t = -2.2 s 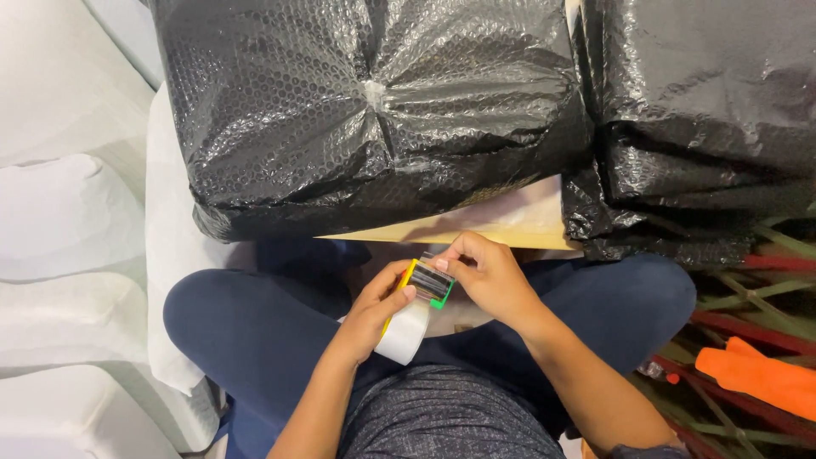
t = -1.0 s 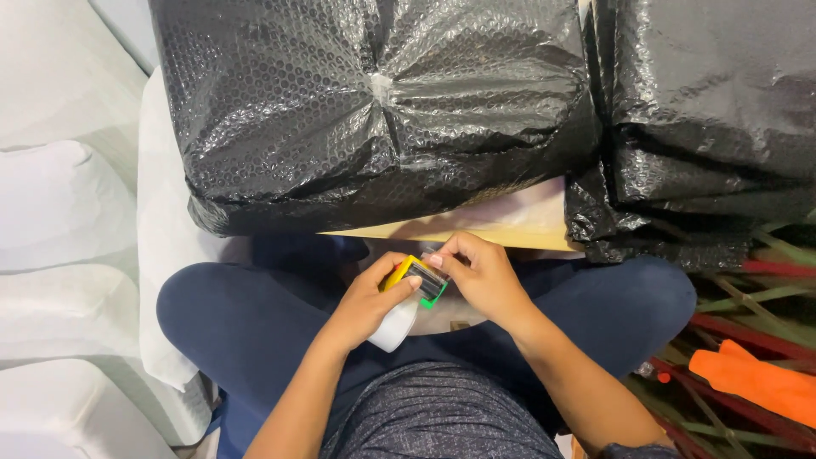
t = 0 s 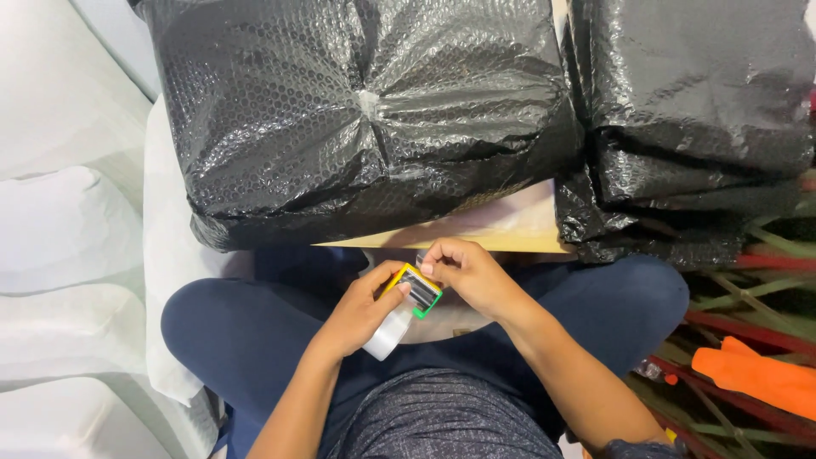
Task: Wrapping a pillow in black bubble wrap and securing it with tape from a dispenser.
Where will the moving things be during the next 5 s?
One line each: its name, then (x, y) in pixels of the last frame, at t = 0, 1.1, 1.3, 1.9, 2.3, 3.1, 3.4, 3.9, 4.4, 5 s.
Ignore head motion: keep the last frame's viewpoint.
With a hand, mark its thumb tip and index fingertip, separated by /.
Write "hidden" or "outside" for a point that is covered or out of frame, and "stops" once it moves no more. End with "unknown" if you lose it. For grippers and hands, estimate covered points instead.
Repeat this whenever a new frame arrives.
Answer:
yellow tape dispenser with clear tape roll: (400, 307) (423, 239) (478, 231) (809, 31) (763, 62) stops
pillow wrapped in black bubble wrap: (369, 106) (369, 106) (369, 106) (369, 106) (369, 106) (343, 119) (341, 144) (340, 146) (361, 120) (371, 121)
small piece of clear tape: (421, 259) hidden hidden outside (757, 112) (549, 157) (542, 126) (532, 76) (492, 130) (409, 250)
left hand: (406, 286)/(413, 273) (379, 226)/(407, 208) (433, 219)/(448, 194) (370, 259)/(367, 235) (235, 279)/(199, 282) (155, 208)/(137, 236) (153, 219)/(129, 247) (202, 218)/(184, 234) (248, 224)/(226, 236) (375, 273)/(343, 225)
right hand: (425, 269)/(425, 271) (489, 258)/(476, 257) (547, 238)/(535, 236) outside outside (549, 153)/(549, 163) (523, 201)/(520, 206) (530, 87)/(532, 92) (495, 122)/(493, 130) (416, 253)/(424, 255)

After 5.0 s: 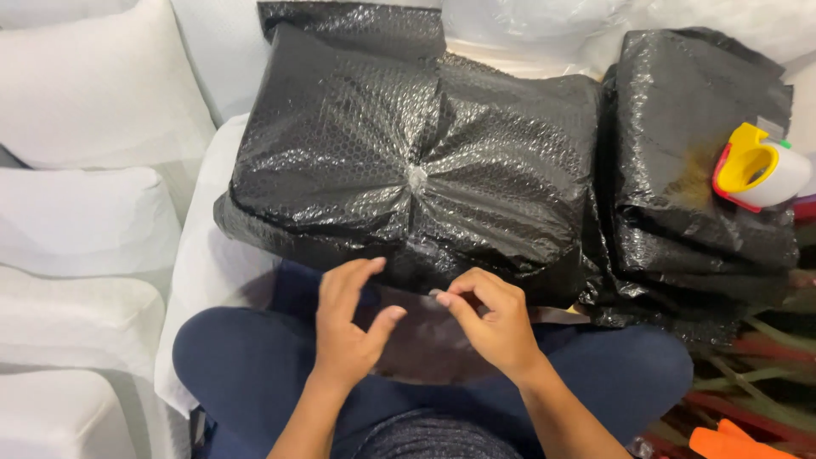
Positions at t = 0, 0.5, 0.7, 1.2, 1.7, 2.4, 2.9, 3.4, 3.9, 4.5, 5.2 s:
pillow wrapped in black bubble wrap: (418, 168) (418, 168) (418, 168) (418, 168) (418, 168) (418, 168) (418, 168) (418, 168) (418, 168) (418, 168) (398, 169)
small piece of clear tape: (437, 296) (417, 320) (413, 312) (414, 327) (417, 317) (427, 314) (437, 314) (434, 327) (417, 335) (393, 342) (355, 232)
small piece of clear tape: hidden hidden hidden hidden hidden (376, 297) (378, 312) (377, 306) (359, 306) hidden hidden
left hand: (402, 312)/(382, 263) (420, 314)/(425, 321) (409, 307)/(416, 312) (407, 332)/(409, 327) (410, 312)/(411, 311) (379, 298)/(384, 298) (377, 313)/(425, 310) (371, 305)/(420, 332) (353, 305)/(409, 332) (356, 351)/(393, 351) (310, 250)/(310, 216)
right hand: (443, 299)/(451, 302) (442, 339)/(425, 319) (424, 324)/(422, 308) (421, 333)/(420, 330) (430, 316)/(415, 307) (427, 316)/(425, 319) (433, 317)/(445, 304) (415, 338)/(441, 318) (417, 340)/(427, 311) (403, 351)/(400, 343) (355, 234)/(360, 226)

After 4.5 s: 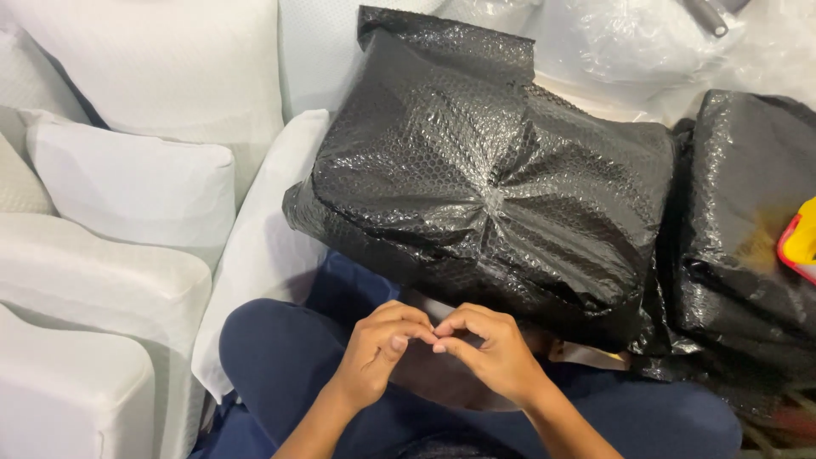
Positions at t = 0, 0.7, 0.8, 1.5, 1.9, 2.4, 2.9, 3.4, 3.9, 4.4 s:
pillow wrapped in black bubble wrap: (491, 191) (463, 169) (460, 168) (445, 165) (446, 167) (448, 169) (446, 170) (449, 174) stops
small piece of clear tape: (435, 337) (407, 227) (406, 224) (410, 230) (411, 226) (412, 226) (407, 228) (393, 220) (389, 216) (385, 211)
left hand: (406, 337)/(434, 346) (361, 236)/(365, 203) (362, 233)/(363, 198) (353, 233)/(352, 199) (352, 245)/(356, 212) (363, 247)/(369, 209) (360, 245)/(368, 208) (358, 241)/(368, 210) (359, 238)/(369, 210) (359, 234)/(369, 209)
right hand: (440, 348)/(438, 339) (402, 227)/(410, 221) (402, 223)/(411, 216) (401, 229)/(411, 222) (399, 223)/(415, 217) (404, 226)/(421, 205) (392, 235)/(402, 225) (385, 219)/(389, 217) (382, 215)/(388, 212) (382, 210)/(393, 199)

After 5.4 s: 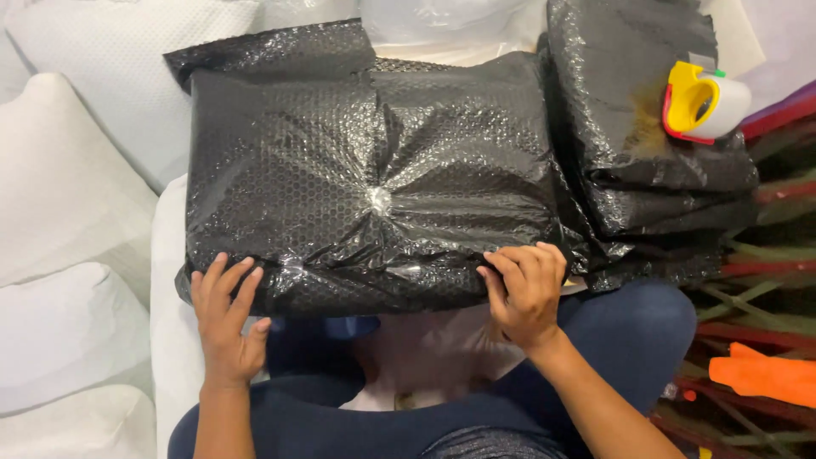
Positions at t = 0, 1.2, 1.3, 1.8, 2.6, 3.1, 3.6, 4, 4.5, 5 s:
pillow wrapped in black bubble wrap: (376, 189) (400, 184) (399, 184) (421, 190) (563, 206) (563, 206) (563, 206) (563, 206) (563, 206) (453, 210)
small piece of clear tape: hidden hidden hidden hidden (510, 369) (514, 368) (511, 369) (519, 375) (522, 343) (521, 266)
left hand: (271, 315)/(264, 272) (347, 321)/(323, 289) (355, 325)/(328, 293) (490, 308)/(477, 263) (535, 389)/(492, 263) (514, 368)/(481, 276) (500, 370)/(489, 290) (513, 379)/(510, 290) (505, 338)/(496, 289) (484, 276)/(471, 273)
right hand: (485, 266)/(488, 255) (531, 280)/(547, 252) (529, 281)/(542, 269) (523, 261)/(537, 261) (544, 349)/(515, 353) (526, 360)/(516, 358) (522, 366)/(520, 366) (531, 356)/(517, 362) (529, 347)/(533, 345) (517, 267)/(535, 254)

